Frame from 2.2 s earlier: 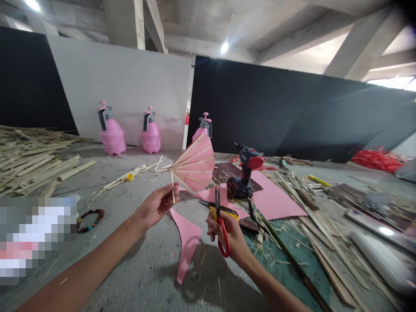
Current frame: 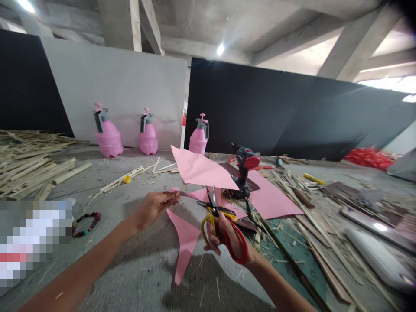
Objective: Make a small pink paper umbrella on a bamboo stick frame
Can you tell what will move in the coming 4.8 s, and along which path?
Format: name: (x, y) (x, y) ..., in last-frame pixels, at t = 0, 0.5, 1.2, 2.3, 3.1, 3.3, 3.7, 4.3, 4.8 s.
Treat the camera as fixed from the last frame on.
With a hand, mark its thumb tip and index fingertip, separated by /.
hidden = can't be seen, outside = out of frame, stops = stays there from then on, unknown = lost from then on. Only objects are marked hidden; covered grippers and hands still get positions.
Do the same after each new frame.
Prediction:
pink paper canopy on bamboo frame: (200, 171) (199, 169) (194, 167) (199, 169) (197, 167) (197, 167) (198, 167) (202, 170) (206, 187)
red and yellow handled scissors: (219, 223) (219, 222) (217, 221) (218, 228) (216, 228) (216, 228) (216, 229) (221, 221) (215, 233)
left hand: (175, 200)/(181, 199) (175, 201)/(182, 196) (170, 199)/(178, 194) (167, 197)/(174, 191) (166, 197)/(174, 190) (166, 196)/(174, 190) (166, 196)/(173, 191) (185, 204)/(189, 210) (198, 234)/(201, 243)
right hand: (220, 213)/(208, 233) (220, 211)/(208, 234) (212, 212)/(214, 237) (219, 222)/(212, 245) (218, 224)/(213, 248) (217, 224)/(212, 248) (219, 224)/(209, 244) (204, 216)/(203, 215) (195, 222)/(198, 223)

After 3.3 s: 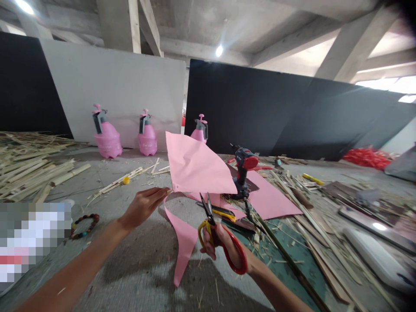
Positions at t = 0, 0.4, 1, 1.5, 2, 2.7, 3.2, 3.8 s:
pink paper canopy on bamboo frame: (196, 167) (197, 168) (201, 171) (205, 188) (199, 190) (200, 192) (185, 184) (182, 181)
red and yellow handled scissors: (214, 229) (215, 230) (220, 222) (214, 233) (214, 234) (210, 254) (194, 260) (196, 253)
left hand: (165, 197)/(173, 191) (165, 197)/(172, 192) (184, 205)/(188, 211) (197, 235)/(200, 244) (193, 222)/(197, 218) (168, 214)/(170, 211) (151, 210)/(150, 207) (151, 209)/(151, 209)
right hand: (216, 225)/(211, 249) (217, 224)/(208, 245) (202, 217)/(202, 216) (194, 223)/(196, 223) (193, 225)/(196, 228) (196, 272)/(196, 258) (185, 271)/(183, 278) (185, 251)/(185, 274)

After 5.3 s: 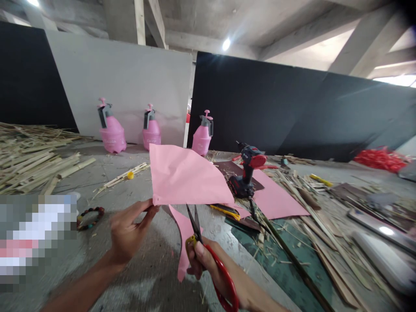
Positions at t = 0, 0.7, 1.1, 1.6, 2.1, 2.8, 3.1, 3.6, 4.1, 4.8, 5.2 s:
pink paper canopy on bamboo frame: (185, 178) (181, 175) (178, 173) (176, 172) (191, 185) (184, 181) (177, 180) (174, 178) (176, 178) (173, 175) (173, 175)
red and yellow handled scissors: (203, 248) (204, 243) (205, 240) (203, 240) (204, 239) (209, 234) (208, 222) (204, 223) (202, 222) (207, 222) (208, 221)
left hand: (156, 205)/(158, 204) (156, 206)/(160, 205) (155, 206)/(159, 205) (156, 207)/(160, 206) (158, 209)/(160, 208) (158, 197)/(157, 194) (159, 199)/(159, 197) (159, 198)/(159, 195) (159, 199)/(159, 196) (161, 202)/(161, 198) (162, 204)/(162, 199)
right hand: (194, 242)/(194, 269) (198, 228)/(199, 265) (190, 235)/(201, 264) (191, 231)/(201, 261) (198, 236)/(200, 262) (197, 244)/(196, 241) (189, 224)/(194, 218) (205, 207)/(196, 242) (204, 208)/(196, 240) (211, 205)/(204, 247) (210, 207)/(202, 243)

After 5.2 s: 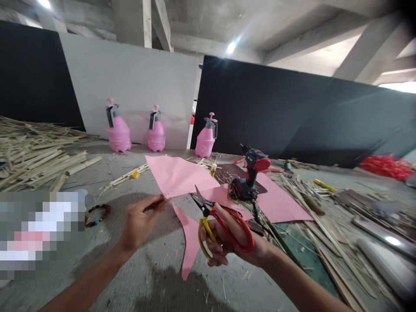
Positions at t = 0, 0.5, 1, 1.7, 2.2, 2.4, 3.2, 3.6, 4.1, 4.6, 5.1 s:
pink paper canopy on bamboo frame: (179, 175) (189, 182) (188, 191) (171, 188) (174, 184) (172, 180) (180, 179) stops
red and yellow handled scissors: (214, 221) (215, 227) (187, 232) (187, 233) (199, 241) (211, 232) (207, 239) stops
left hand: (168, 203)/(167, 199) (169, 198)/(167, 198) (177, 207)/(176, 206) (179, 207)/(180, 215) (174, 205)/(175, 215) (170, 200)/(168, 211) (167, 204)/(171, 213) (170, 208)/(178, 199) stops
right hand: (216, 208)/(208, 242) (200, 235)/(206, 235) (177, 234)/(183, 235) (182, 236)/(183, 234) (185, 244)/(189, 239) (203, 236)/(200, 241) (203, 240)/(204, 260) (203, 239)/(207, 261) (204, 240)/(208, 262) (204, 240)/(208, 262) (206, 237)/(209, 259)

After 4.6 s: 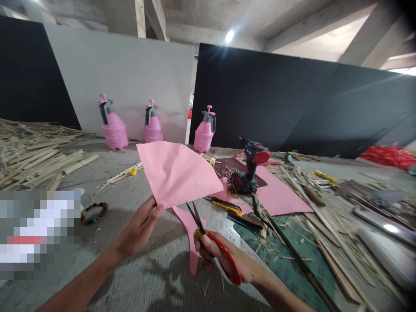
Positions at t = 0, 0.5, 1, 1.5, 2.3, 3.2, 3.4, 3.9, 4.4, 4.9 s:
left hand: (164, 202)/(173, 193) (165, 204)/(173, 194) (166, 204)/(174, 196) (166, 205)/(175, 198) (166, 206)/(173, 205) (166, 206)/(173, 203) (166, 207)/(173, 204) (167, 208)/(173, 201) (167, 208)/(172, 206) (164, 204)/(166, 210)
right hand: (201, 236)/(206, 257) (202, 233)/(206, 254) (203, 233)/(208, 255) (201, 232)/(205, 257) (196, 229)/(201, 254) (199, 229)/(205, 256) (198, 229)/(209, 259) (198, 230)/(212, 262) (199, 227)/(211, 263) (205, 232)/(206, 259)

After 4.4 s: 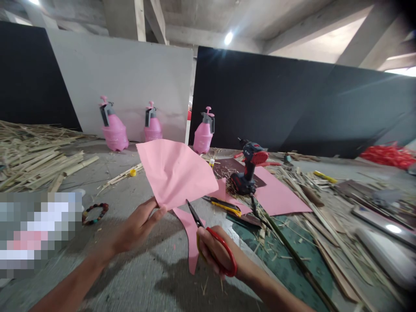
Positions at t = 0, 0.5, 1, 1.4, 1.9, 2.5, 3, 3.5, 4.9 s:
pink paper canopy on bamboo frame: (175, 172) (174, 172) (175, 173) (166, 171) (168, 172) (158, 172) (138, 176) (154, 178) (152, 176)
red and yellow handled scissors: (205, 232) (206, 234) (202, 240) (206, 233) stops
yellow and black utility knife: (226, 205) (226, 205) (226, 205) (226, 205) (218, 203) (226, 192) (193, 209) (195, 210) (197, 212)
left hand: (166, 208)/(172, 207) (163, 204)/(166, 211) (164, 203)/(168, 208) (167, 202)/(168, 206) (169, 206)/(173, 209) (159, 200)/(154, 215) (157, 201)/(153, 215) (161, 208)/(156, 220) (164, 205)/(164, 210)
right hand: (198, 226)/(209, 262) (203, 231)/(205, 259) (193, 249)/(204, 257) (211, 242)/(206, 233) (222, 204)/(219, 202) (227, 195)/(226, 185) (199, 214)/(192, 201) (200, 214)/(194, 204) (203, 217)/(196, 206)

